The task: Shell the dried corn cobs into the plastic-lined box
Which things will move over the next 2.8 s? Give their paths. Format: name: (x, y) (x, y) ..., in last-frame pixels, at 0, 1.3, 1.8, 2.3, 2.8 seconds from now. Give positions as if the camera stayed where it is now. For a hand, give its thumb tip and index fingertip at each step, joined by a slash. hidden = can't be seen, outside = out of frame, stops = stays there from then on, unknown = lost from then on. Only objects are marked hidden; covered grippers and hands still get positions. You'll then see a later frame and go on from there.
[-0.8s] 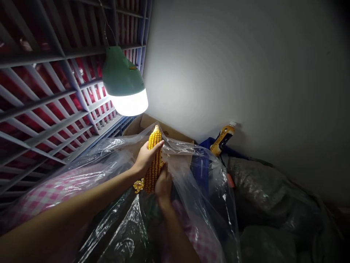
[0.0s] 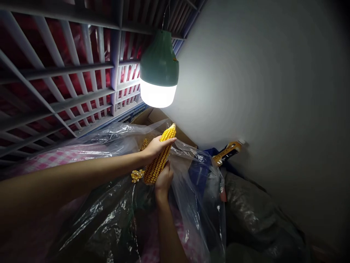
left hand: (177, 139)/(171, 143) (176, 133)/(170, 137) (178, 133)/(175, 142) (177, 139)/(172, 141) (175, 144)/(173, 149)
right hand: (169, 160)/(158, 164) (172, 145)/(159, 153) (175, 149)/(161, 153) (177, 144)/(166, 146) unknown

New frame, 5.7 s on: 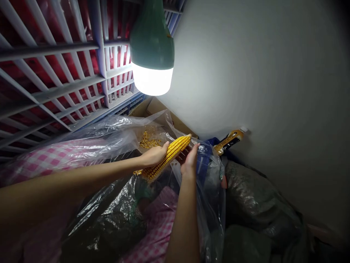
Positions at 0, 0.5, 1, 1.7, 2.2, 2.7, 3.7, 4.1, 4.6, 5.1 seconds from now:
yellow dried corn cob: (166, 158) (165, 161) (168, 162) (168, 162) (168, 159) (168, 158) (169, 167) (167, 163) stops
left hand: (172, 145)/(168, 159) (170, 146)/(168, 160) (173, 147)/(165, 162) (174, 147)/(164, 161) (173, 146)/(164, 158) (178, 157)/(164, 157) (179, 155)/(173, 168) (173, 149)/(170, 160) (169, 147)/(168, 158) (169, 147)/(169, 161)
right hand: (199, 144)/(182, 142) (199, 142)/(184, 143) (204, 145)/(186, 144) (205, 146)/(188, 143) (201, 143)/(189, 142) (201, 146)/(186, 145) (208, 149)/(191, 145) unknown

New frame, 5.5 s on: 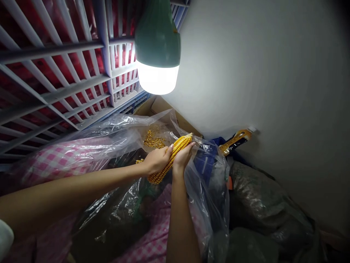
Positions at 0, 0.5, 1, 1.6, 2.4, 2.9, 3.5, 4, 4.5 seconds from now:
yellow dried corn cob: (170, 159) (171, 160) (172, 150) (163, 151) (163, 150) (161, 144) (160, 150) (161, 140) (161, 146)
left hand: (174, 147)/(172, 155) (174, 146)/(175, 159) (171, 139)/(175, 146) (178, 140)/(171, 138) (180, 134)/(174, 132) (176, 130)/(170, 126) (178, 131)/(173, 131) (176, 124)/(169, 122) (178, 128)/(171, 128)
right hand: (194, 142)/(182, 140) (198, 145)/(185, 142) (186, 141)/(174, 140) (174, 145)/(164, 144) (183, 146)/(165, 149) (169, 149)/(158, 156) (173, 153)/(161, 159) (174, 148)/(160, 148) (177, 149)/(159, 154)

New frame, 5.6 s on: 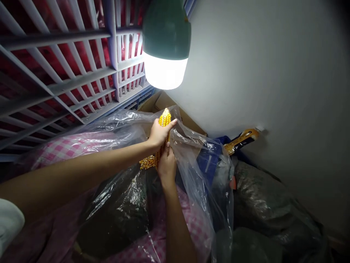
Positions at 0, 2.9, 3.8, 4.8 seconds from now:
yellow dried corn cob: (162, 139) (174, 159) (180, 159) (178, 163)
left hand: (175, 119)/(165, 120) (168, 151)/(172, 164) (172, 152)/(174, 164) (171, 157)/(170, 169)
right hand: (169, 143)/(162, 144) (199, 141)/(183, 141) (207, 148)/(195, 145) (213, 148)/(196, 147)

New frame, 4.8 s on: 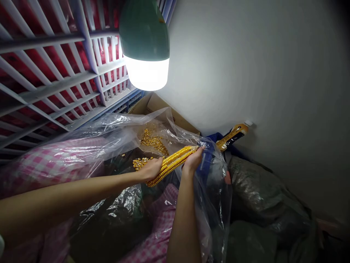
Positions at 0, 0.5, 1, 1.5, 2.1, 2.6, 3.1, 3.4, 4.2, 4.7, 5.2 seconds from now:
yellow dried corn cob: (171, 164) (174, 166) (169, 170) (175, 172) (171, 172) (173, 172) (173, 172) (173, 171) (174, 170) (177, 164) (176, 163)
right hand: (205, 147)/(189, 146) (208, 148)/(189, 148) (205, 147)/(188, 151) (212, 147)/(192, 149) (197, 146)/(191, 146) (197, 146)/(193, 147) (202, 146)/(193, 147) (194, 149)/(194, 146) (201, 145)/(193, 144) (210, 147)/(196, 144) (213, 152)/(198, 144)

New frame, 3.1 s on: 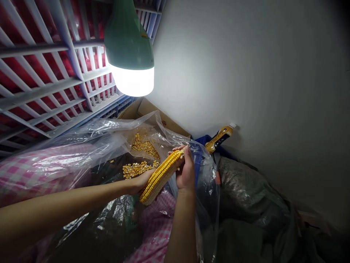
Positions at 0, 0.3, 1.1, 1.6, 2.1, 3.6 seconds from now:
yellow dried corn cob: (162, 175) (162, 175) (163, 173) (166, 167) (166, 167) (157, 155)
left hand: (160, 170)/(164, 188) (160, 169)/(164, 189) (161, 168)/(165, 186) (158, 160)/(159, 170) (160, 157)/(158, 169) (152, 150)/(157, 157)
right hand: (188, 148)/(180, 150) (181, 151)/(180, 149) (186, 147)/(180, 146) (196, 149)/(184, 146) (200, 154)/(186, 146) (172, 146)/(160, 147)

